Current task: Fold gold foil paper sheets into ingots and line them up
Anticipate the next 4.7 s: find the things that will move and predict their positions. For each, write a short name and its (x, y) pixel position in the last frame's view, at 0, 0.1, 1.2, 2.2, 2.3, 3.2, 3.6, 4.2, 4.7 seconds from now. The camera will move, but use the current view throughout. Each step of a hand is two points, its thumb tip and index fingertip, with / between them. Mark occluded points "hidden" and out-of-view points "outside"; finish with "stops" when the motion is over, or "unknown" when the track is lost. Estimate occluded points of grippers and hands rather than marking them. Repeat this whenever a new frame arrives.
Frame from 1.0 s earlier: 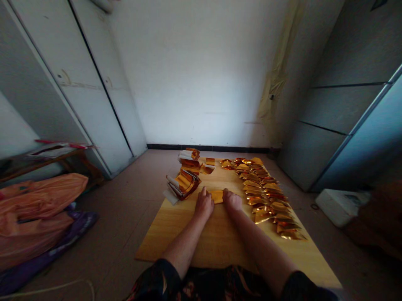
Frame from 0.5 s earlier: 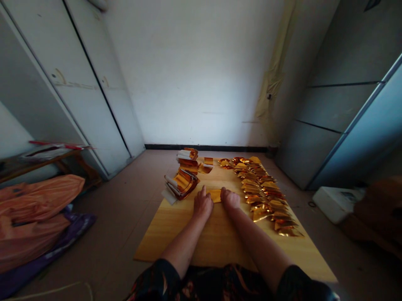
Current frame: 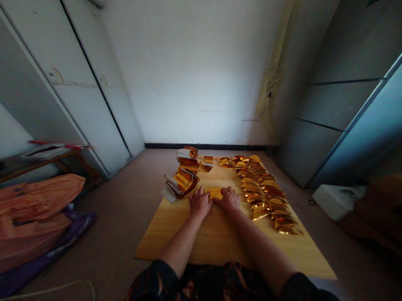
left hand: (210, 199)/(210, 194) (210, 200)/(209, 194) (210, 201)/(209, 194) (211, 193)/(207, 195) (208, 192)/(206, 194) (206, 190)/(203, 193) (207, 190)/(204, 192) (207, 192)/(208, 192) (211, 194)/(208, 192)
right hand: (215, 198)/(222, 194) (214, 199)/(222, 194) (226, 196)/(223, 190) (221, 192)/(223, 194) (221, 191)/(223, 193) (224, 190)/(224, 191) (224, 190)/(223, 191) (224, 191)/(222, 192) (216, 195)/(222, 192)

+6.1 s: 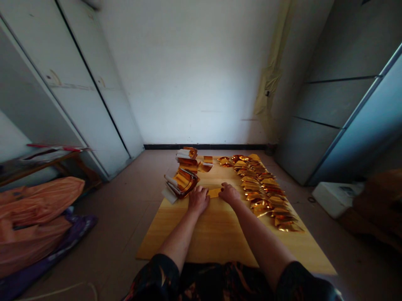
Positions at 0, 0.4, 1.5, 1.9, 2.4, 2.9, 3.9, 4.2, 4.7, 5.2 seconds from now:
left hand: (208, 196)/(208, 190) (209, 197)/(208, 190) (208, 199)/(211, 198) (210, 199)/(212, 199) (208, 196)/(209, 199) (208, 195)/(205, 198) (208, 193)/(205, 194) stops
right hand: (222, 194)/(222, 189) (221, 194)/(222, 189) (225, 198)/(221, 196) (222, 198)/(219, 199) (220, 193)/(221, 195) (221, 193)/(223, 194) (223, 193)/(225, 194) (223, 193)/(225, 193) (222, 192)/(220, 193) (217, 196)/(221, 193)

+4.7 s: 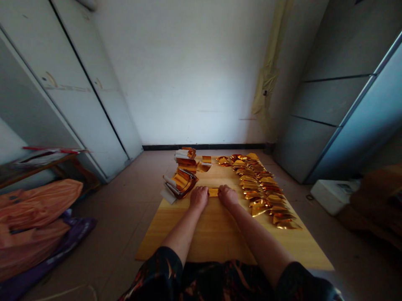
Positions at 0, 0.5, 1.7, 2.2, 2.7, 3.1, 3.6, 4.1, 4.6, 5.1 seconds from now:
gold foil paper sheet: (214, 192) (213, 191) (215, 194) (215, 195) (215, 196) (215, 198) (216, 199) (215, 199) (215, 200) (215, 202)
left hand: (206, 192)/(207, 193) (210, 194)/(207, 192) (209, 199)/(209, 200) (208, 199)/(209, 188) (208, 199)/(210, 198) (205, 203)/(211, 203) (210, 204)/(211, 204) (208, 201)/(210, 189) (208, 201)/(211, 192) (210, 200)/(212, 200)
right hand: (221, 191)/(219, 192) (216, 196)/(220, 193) (222, 195)/(221, 196) (223, 198)/(222, 186) (224, 198)/(221, 197) (226, 201)/(222, 201) (225, 199)/(224, 203) (221, 197)/(217, 185) (222, 197)/(218, 194) (222, 201)/(221, 202)

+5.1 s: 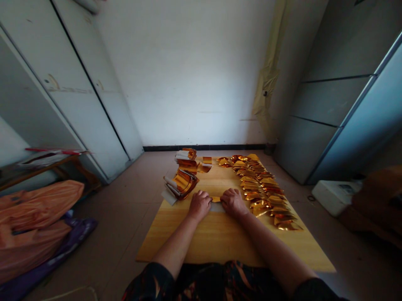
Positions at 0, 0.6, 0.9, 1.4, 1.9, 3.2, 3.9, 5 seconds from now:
gold foil paper sheet: (216, 203) (217, 204) (217, 203) (216, 201) (215, 199) (215, 198) (214, 196) (214, 194)
left hand: (210, 201)/(212, 201) (215, 210)/(212, 205) (213, 206)/(213, 206) (214, 208)/(214, 204) (214, 207)/(213, 204) (214, 204)/(212, 202) (209, 199)/(212, 198) (212, 205)/(213, 202)
right hand: (223, 202)/(221, 203) (223, 216)/(221, 205) (224, 213)/(220, 204) (220, 208)/(219, 203) (222, 203)/(220, 204) (222, 202)/(222, 201) (220, 206)/(217, 207) (218, 205)/(215, 204)

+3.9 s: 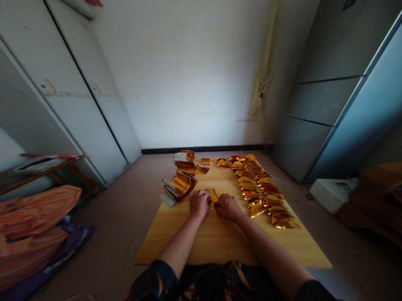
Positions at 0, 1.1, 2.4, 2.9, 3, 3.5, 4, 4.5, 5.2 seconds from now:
left hand: (207, 200)/(210, 199) (211, 206)/(212, 203) (205, 207)/(213, 202) (202, 207)/(212, 204) (202, 207)/(212, 205) (201, 206)/(210, 204) (202, 207)/(209, 204) (203, 210)/(211, 203) (204, 211)/(211, 204)
right hand: (218, 207)/(216, 208) (217, 206)/(213, 206) (214, 203)/(212, 204) (214, 203)/(212, 204) (214, 203)/(212, 205) (214, 200)/(213, 201) (212, 198)/(214, 199) stops

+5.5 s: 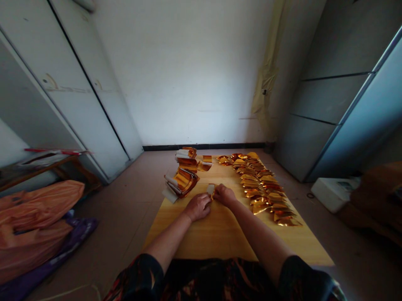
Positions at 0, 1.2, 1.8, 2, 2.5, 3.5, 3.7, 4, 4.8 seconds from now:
left hand: (208, 207)/(212, 204) (210, 198)/(213, 199) (207, 194)/(208, 195) (209, 196)/(207, 196) (211, 197)/(209, 197) (208, 198)/(212, 197) stops

